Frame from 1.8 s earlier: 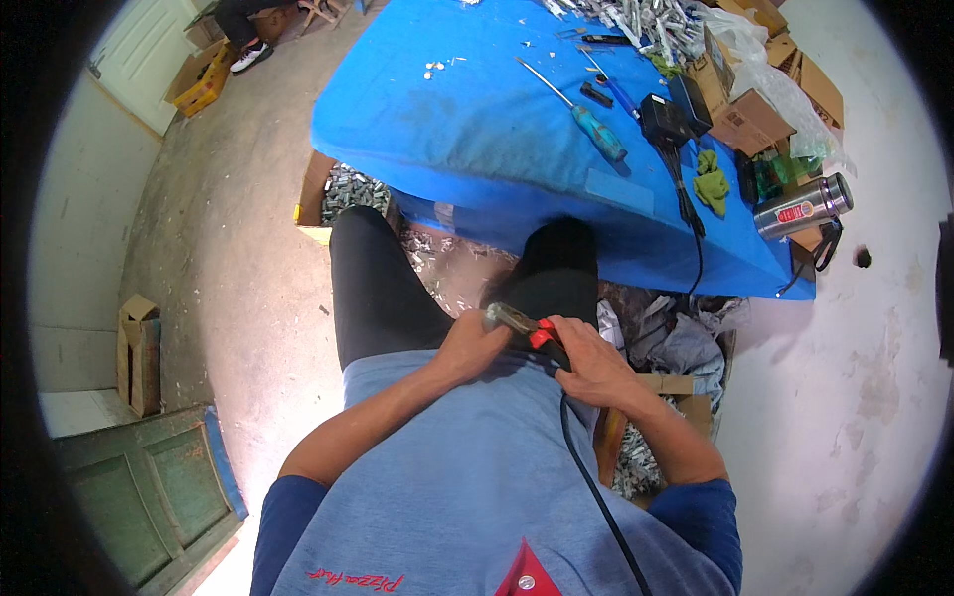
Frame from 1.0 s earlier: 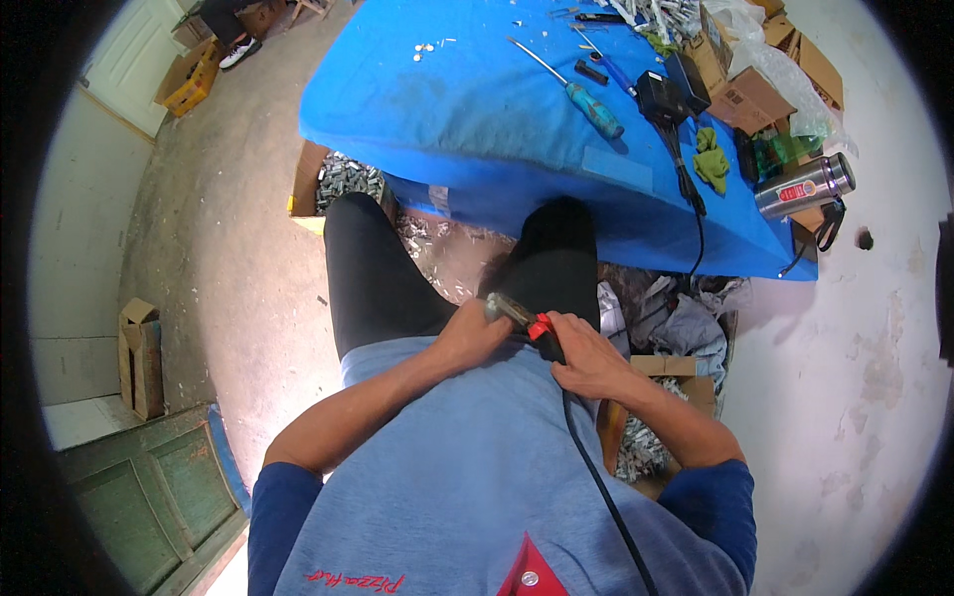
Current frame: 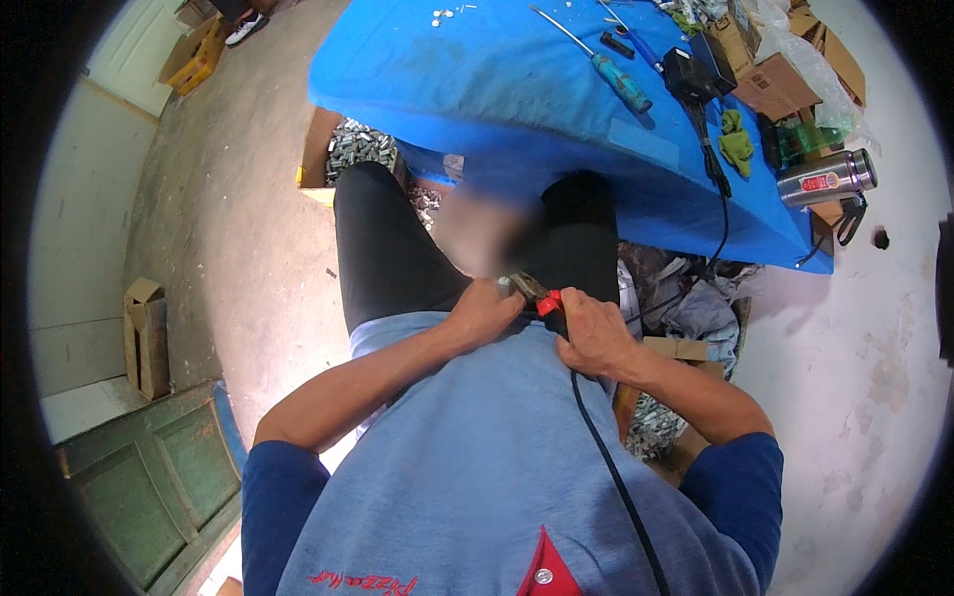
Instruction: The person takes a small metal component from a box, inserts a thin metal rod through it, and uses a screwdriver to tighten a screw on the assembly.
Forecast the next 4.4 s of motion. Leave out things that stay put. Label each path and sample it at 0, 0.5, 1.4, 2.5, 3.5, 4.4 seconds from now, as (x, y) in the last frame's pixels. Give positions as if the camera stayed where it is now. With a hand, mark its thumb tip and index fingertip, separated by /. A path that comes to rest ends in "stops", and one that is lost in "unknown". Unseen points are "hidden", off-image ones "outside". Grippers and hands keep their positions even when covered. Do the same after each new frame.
red and black pliers: (546, 299) (577, 227) (527, 72) (527, 72) hidden hidden
left hand: (519, 292)/(523, 294) (529, 281)/(517, 299) (526, 278)/(527, 275) (493, 253)/(487, 275) (370, 182)/(378, 200) (367, 147)/(368, 157)
right hand: (564, 339)/(567, 304) (585, 264)/(594, 227) (492, 286)/(496, 266) (396, 44)/(397, 34) (360, 59)/(360, 35) (372, 105)/(375, 73)

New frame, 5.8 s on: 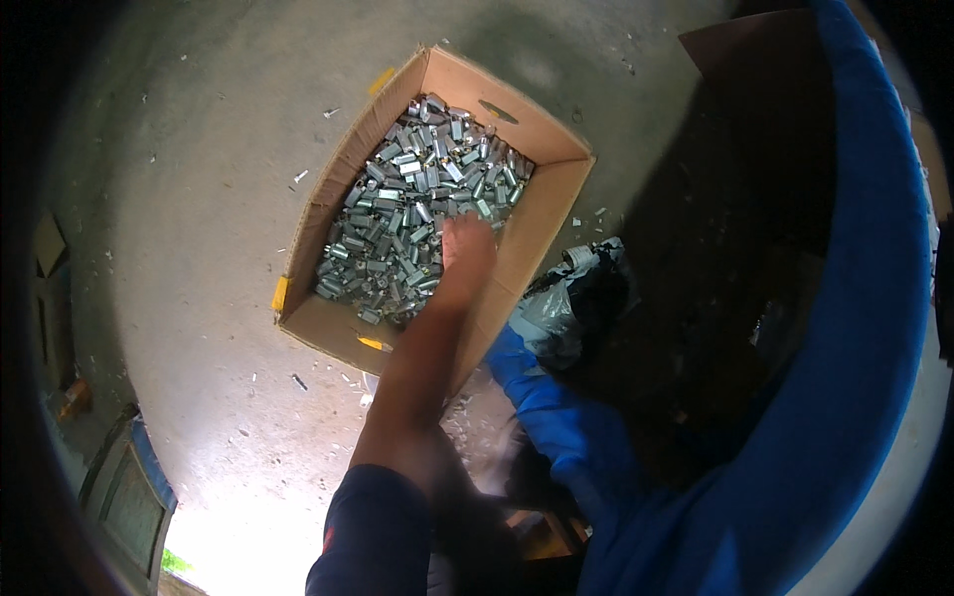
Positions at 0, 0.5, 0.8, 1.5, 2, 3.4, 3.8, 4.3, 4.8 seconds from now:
left hand: (489, 240)/(478, 234) (474, 217)/(458, 220) (466, 220)/(458, 217) (466, 218)/(453, 223) (424, 292)/(412, 311) (578, 588)/(582, 595) outside (572, 548)/(567, 565) (579, 549)/(575, 558)
right hand: outside outside outside outside outside outside outside (658, 577)/(651, 574) (726, 576)/(731, 566)

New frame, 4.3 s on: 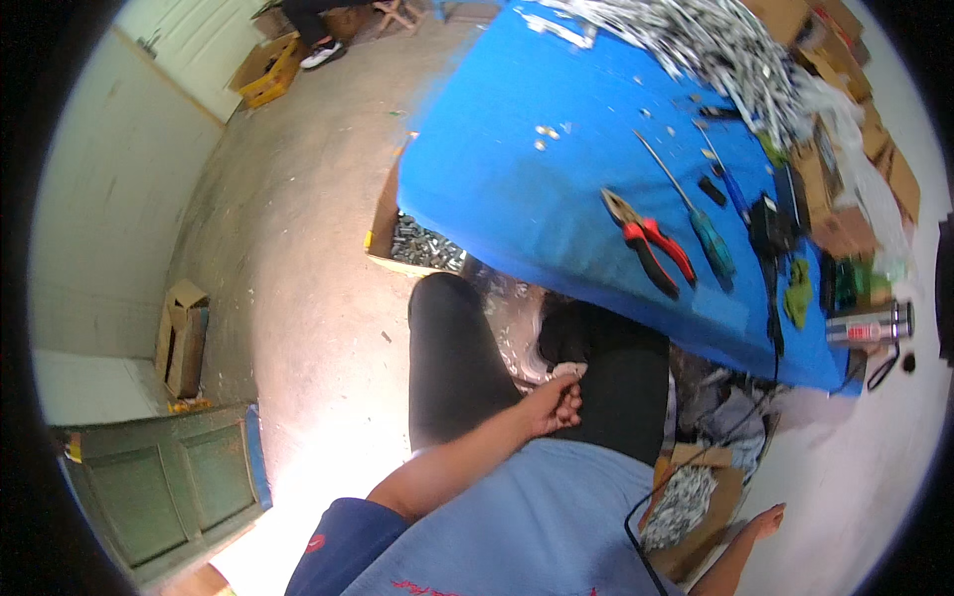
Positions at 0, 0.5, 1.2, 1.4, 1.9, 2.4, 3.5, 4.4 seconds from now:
long silver metal assembly: (555, 28) (555, 28) (555, 28) (555, 28) (555, 28) (555, 28) (593, 64) (602, 414)
left hand: (574, 373)/(573, 392) (586, 380)/(589, 395) (590, 381)/(594, 398) (596, 412)/(594, 417) (561, 379)/(563, 393) (550, 375)/(552, 387) (558, 371)/(561, 383) (551, 381)/(559, 407)
right hand: (784, 501)/(778, 507) (771, 344)/(770, 332) (631, 275)/(629, 262) (624, 285)/(622, 270) (601, 268)/(600, 259) (597, 86)/(595, 78) (628, 78)/(616, 94) (636, 402)/(621, 399)

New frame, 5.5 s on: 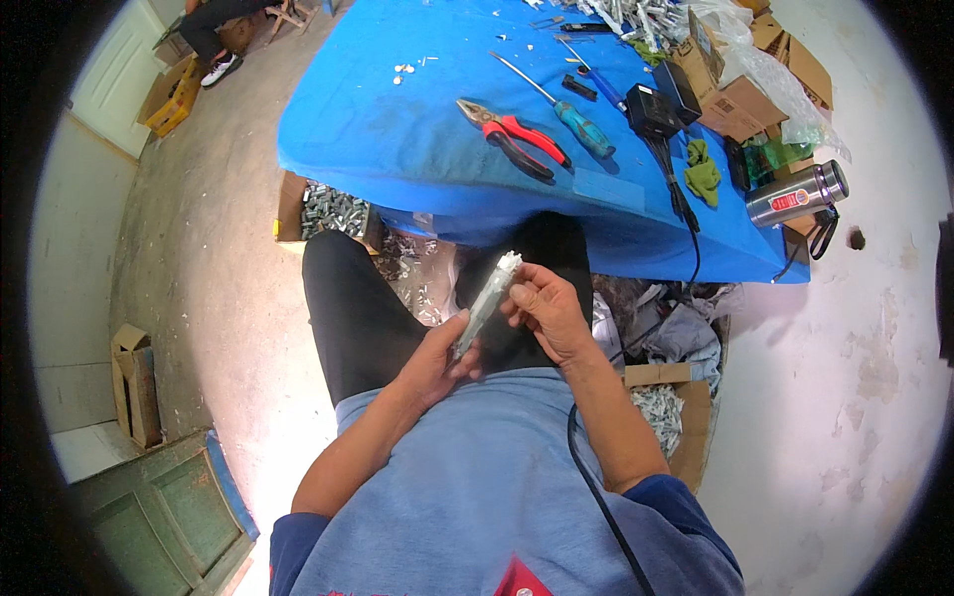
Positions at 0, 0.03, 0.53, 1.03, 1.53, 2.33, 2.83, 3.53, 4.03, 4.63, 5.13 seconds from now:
left hand: (463, 312)/(476, 339) (462, 311)/(475, 338) (463, 310)/(479, 328) (463, 309)/(476, 327) (464, 309)/(476, 330) (461, 308)/(474, 332) (462, 310)/(474, 339) (482, 316)/(481, 342) (495, 327)/(488, 344) (481, 316)/(481, 343) (495, 323)/(483, 335)
right hand: (514, 287)/(507, 269) (512, 286)/(505, 269) (506, 281)/(503, 272) (510, 276)/(502, 275) (511, 277)/(505, 283) (520, 267)/(506, 264) (519, 270)/(503, 268) (508, 276)/(504, 275) (506, 284)/(512, 286) (512, 294)/(521, 295) (523, 293)/(527, 294)

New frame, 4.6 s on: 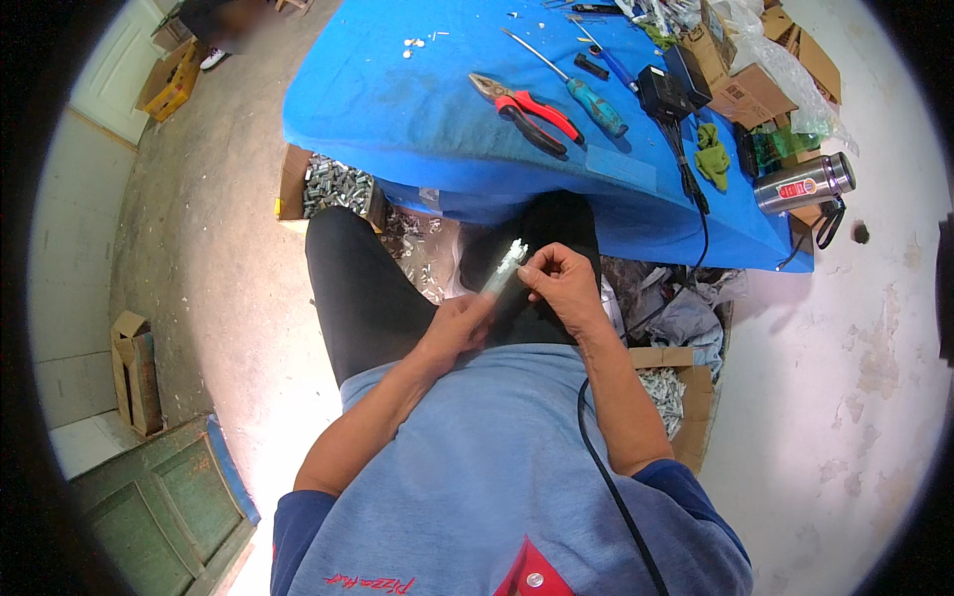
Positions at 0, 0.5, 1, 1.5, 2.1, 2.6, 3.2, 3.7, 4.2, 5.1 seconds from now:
long silver metal assembly: (498, 280) (507, 280) (508, 281) (521, 283) (523, 281) (525, 281) (522, 281) (522, 277) (506, 268) (477, 280)
left hand: (490, 293)/(490, 321) (504, 300)/(491, 313) (492, 287)/(498, 318) (506, 292)/(500, 319) (506, 290)/(500, 316) (513, 295)/(503, 315) (508, 291)/(503, 314) (509, 289)/(504, 314) (496, 279)/(502, 297) (477, 270)/(490, 285)
right hand: (523, 271)/(531, 272) (534, 270)/(537, 271) (521, 274)/(526, 275) (535, 286)/(536, 287) (535, 285)/(535, 285) (536, 291)/(539, 291) (532, 292)/(537, 288) (536, 285)/(541, 280) (535, 297)/(539, 298) (559, 305)/(559, 295)

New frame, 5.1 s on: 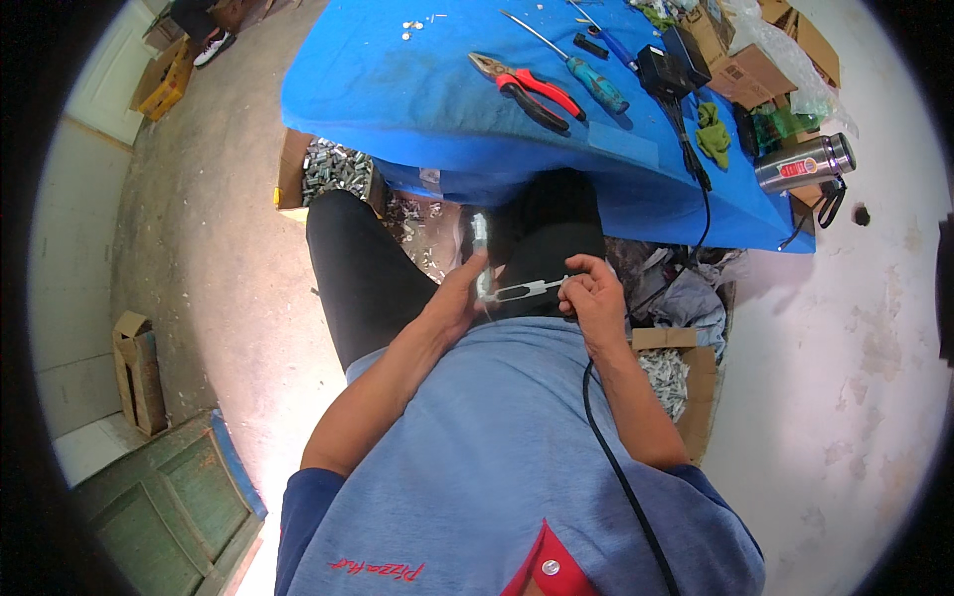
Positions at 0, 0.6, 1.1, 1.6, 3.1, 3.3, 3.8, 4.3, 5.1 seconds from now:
long silver metal assembly: (481, 259) (480, 257) (476, 260) (473, 266) (517, 262) (517, 263) stops
left hand: (481, 249)/(494, 264) (480, 248)/(497, 255) (477, 251)/(493, 259) (474, 249)/(486, 261) (502, 270)/(506, 299) (502, 272)/(504, 301) (485, 260)/(502, 296) stops
right hand: (564, 283)/(563, 272) (506, 304)/(517, 258) (489, 301)/(491, 277) (488, 312)/(481, 300) (546, 231)/(542, 221) stops

